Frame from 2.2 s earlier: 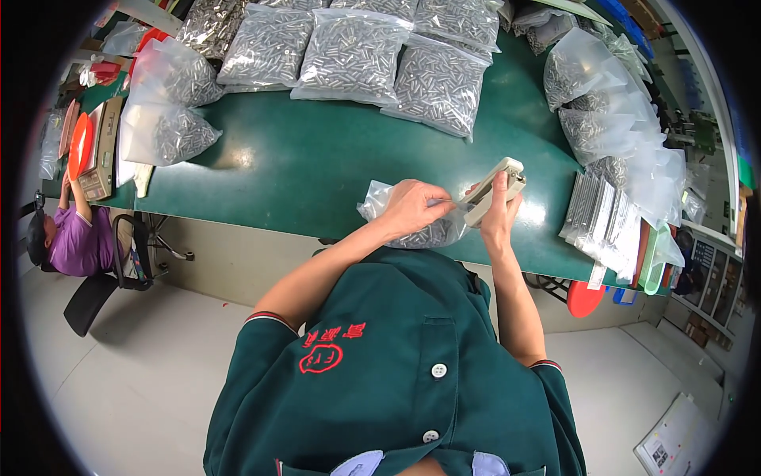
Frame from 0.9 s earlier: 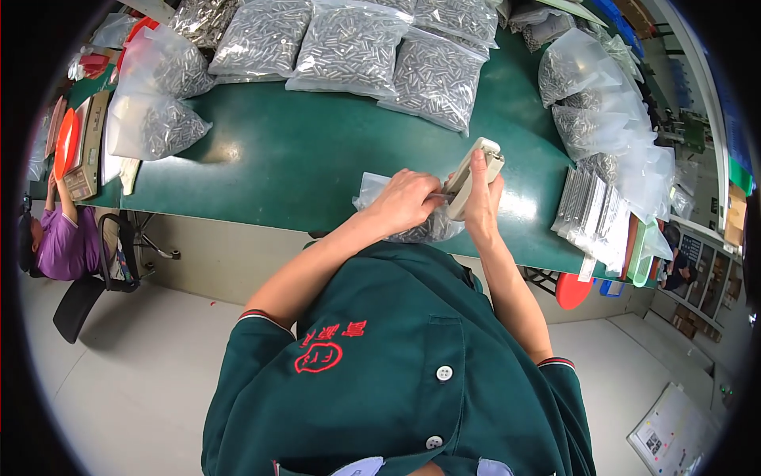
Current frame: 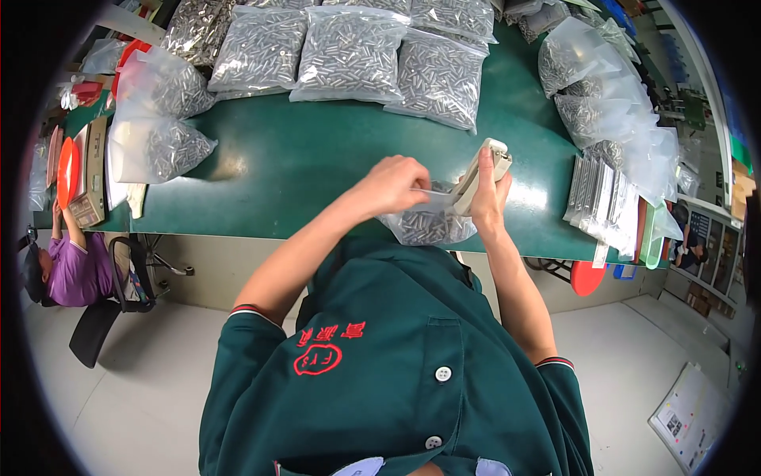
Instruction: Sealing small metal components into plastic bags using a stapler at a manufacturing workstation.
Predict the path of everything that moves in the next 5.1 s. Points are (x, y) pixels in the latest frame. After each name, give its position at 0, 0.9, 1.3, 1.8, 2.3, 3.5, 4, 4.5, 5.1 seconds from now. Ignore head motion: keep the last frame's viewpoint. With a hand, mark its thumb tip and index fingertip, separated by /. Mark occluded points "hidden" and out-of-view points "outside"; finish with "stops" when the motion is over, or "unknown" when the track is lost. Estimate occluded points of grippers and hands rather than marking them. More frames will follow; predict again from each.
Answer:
beige handheld stapler: (480, 176) (443, 166) (444, 167) (442, 166) (423, 161) (398, 157) (530, 183) (533, 193) (533, 193)
clear bag of metal pins: (426, 218) (425, 218) (424, 218) (422, 219) (421, 216) (426, 218) (436, 211) (427, 209) (415, 170)
left hand: (426, 203)/(421, 191) (402, 196)/(404, 189) (411, 204)/(405, 190) (401, 203)/(395, 191) (378, 192)/(374, 193) (397, 205)/(378, 195) (401, 201)/(398, 182) (389, 188)/(396, 181) (413, 169)/(382, 167)
right hand: (481, 148)/(471, 162) (442, 137)/(434, 155) (445, 139)/(436, 155) (441, 138)/(433, 153) (421, 133)/(416, 148) (402, 125)/(394, 141) (514, 179)/(535, 178) (461, 198)/(457, 186) (422, 179)/(440, 175)

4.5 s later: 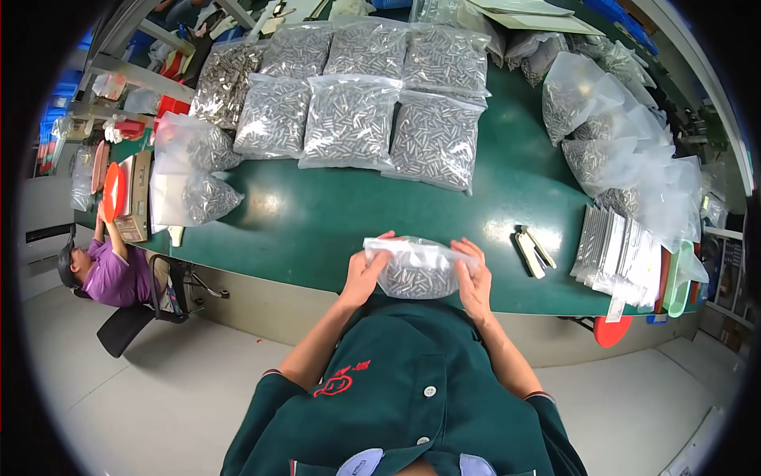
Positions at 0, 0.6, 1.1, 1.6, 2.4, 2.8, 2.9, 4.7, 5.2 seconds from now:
clear bag of metal pins: (419, 268) (414, 229) (417, 247) (424, 231) (429, 241) (445, 180) (439, 136) hidden (436, 131)
left hand: (383, 247)/(391, 240) (409, 229)/(387, 224) (395, 235)/(382, 230) (404, 255)/(385, 268) (410, 253)/(400, 268) (416, 199)/(408, 205) (406, 159)/(386, 168) unknown
right hand: (452, 258)/(451, 245) (419, 237)/(442, 231) (435, 232)/(449, 236) (432, 246)/(460, 245) (438, 253)/(441, 240) (458, 195)/(467, 175) (443, 154)/(458, 138) (513, 221)/(541, 194) (557, 172)/(593, 151)

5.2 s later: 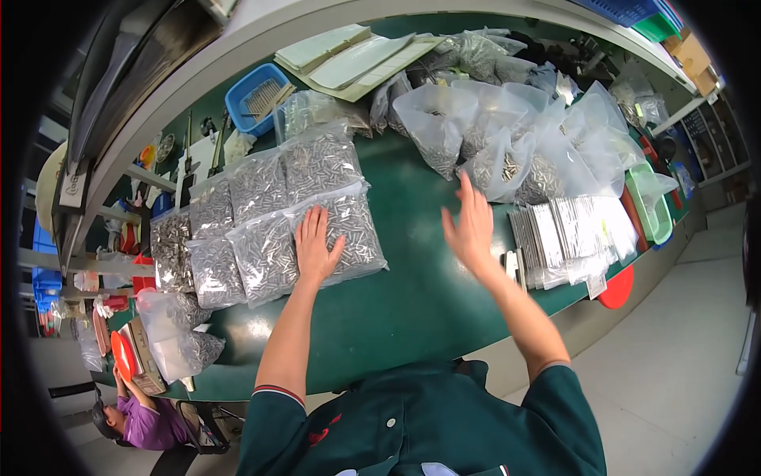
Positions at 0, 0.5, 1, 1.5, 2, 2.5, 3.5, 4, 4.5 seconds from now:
clear bag of metal pins: (436, 129) (434, 129) (413, 201) (421, 321) (373, 369) (361, 378) (360, 378) (360, 370) (355, 378)
left hand: (339, 239)/(321, 211) (343, 236)/(323, 209) (342, 234)/(320, 209) (383, 327)/(381, 324) (323, 369)/(324, 368) (335, 397)/(328, 370) (337, 388)/(336, 378) (316, 379)/(314, 374) (315, 389)/(317, 388)
right hand: (444, 214)/(464, 175) (435, 131)/(444, 129) (435, 234)/(447, 241) (448, 356)/(457, 354) (427, 372)/(440, 368) (409, 395)/(400, 367) (397, 377)/(398, 375) (409, 365)/(417, 367) (409, 373)/(405, 371)

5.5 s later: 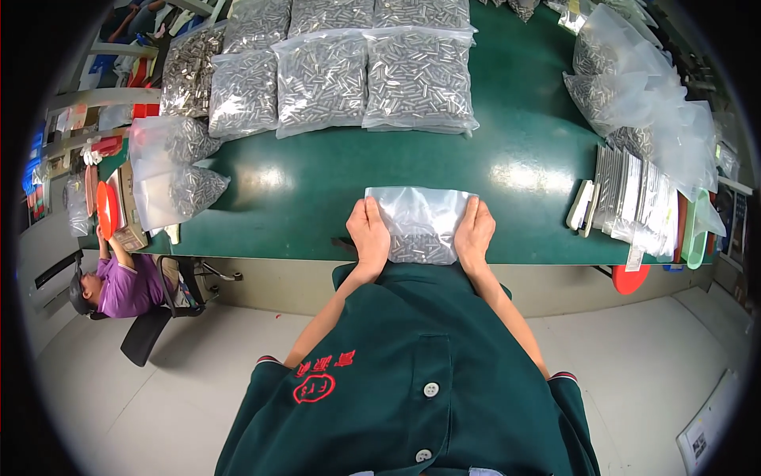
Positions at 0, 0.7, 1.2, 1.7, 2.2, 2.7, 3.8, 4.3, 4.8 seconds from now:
left hand: (366, 200)/(370, 218) (368, 198)/(371, 211) (364, 192)/(369, 206) (368, 200)/(372, 192) (366, 206)/(371, 197) (358, 210)/(359, 207) (403, 202)/(399, 201) (420, 203)/(413, 199) (435, 227)/(421, 215)
right hand: (473, 199)/(466, 214) (469, 200)/(462, 212) (470, 193)/(461, 203) (465, 205)/(464, 196) (466, 210)/(463, 201) (479, 213)/(482, 207) (475, 202)/(478, 207) (475, 205)/(476, 211) (476, 213)/(469, 213)

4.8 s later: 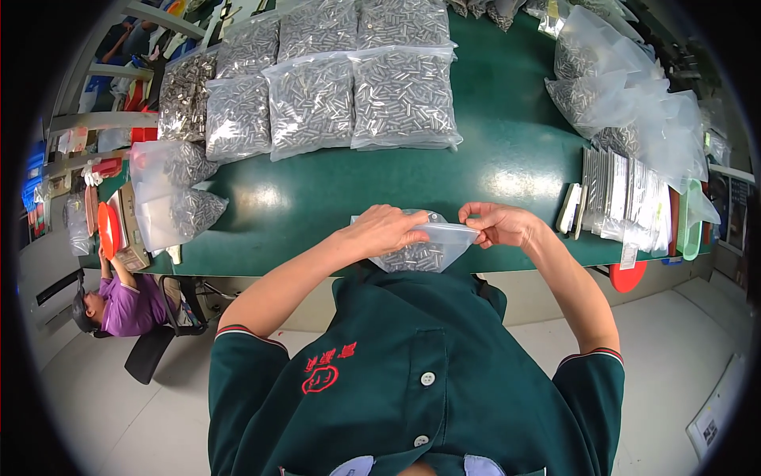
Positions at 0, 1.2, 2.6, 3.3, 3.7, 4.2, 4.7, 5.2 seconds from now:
left hand: (424, 240)/(410, 229) (423, 238)/(406, 237) (353, 244)/(364, 228) (359, 231)/(364, 233) (356, 226)/(365, 221) (363, 228)/(372, 227) (403, 224)/(399, 226) (413, 227)/(411, 233)
right hand: (463, 224)/(457, 224) (463, 247)/(460, 231) (455, 230)/(458, 232) (453, 224)/(453, 230) stops

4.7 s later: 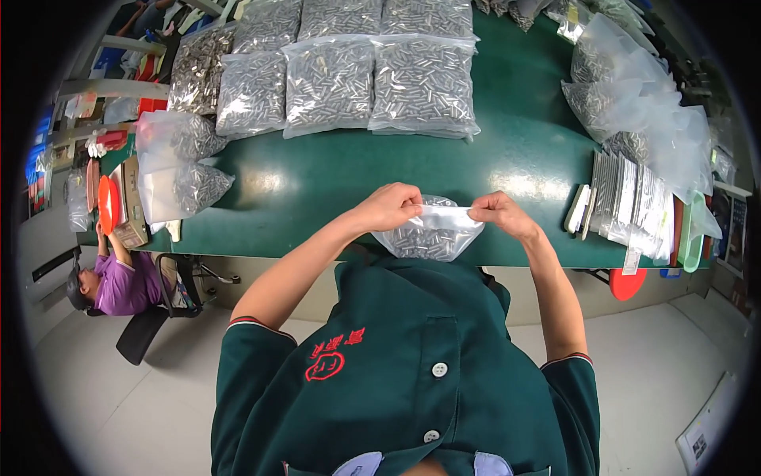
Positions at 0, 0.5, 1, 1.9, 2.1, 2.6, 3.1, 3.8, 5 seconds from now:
beige handheld stapler: (581, 209) (581, 209) (581, 209) (581, 209) (581, 209) (578, 202) (537, 190) (505, 201) (498, 193)
left hand: (417, 211)/(412, 213) (427, 215)/(424, 220) (422, 213)/(418, 216) (435, 216)/(429, 219) (431, 214)/(428, 214) (443, 214)/(435, 212) (454, 217)/(451, 217) (457, 220)/(456, 219) (449, 216)/(445, 213)
right hand: (468, 216)/(469, 224) (465, 216)/(466, 221) (446, 217)/(456, 217) (476, 216)/(474, 226) (506, 209)/(509, 210) (559, 204)/(583, 210) (533, 187)/(533, 173) (490, 197)/(492, 190) (492, 174)/(489, 182)

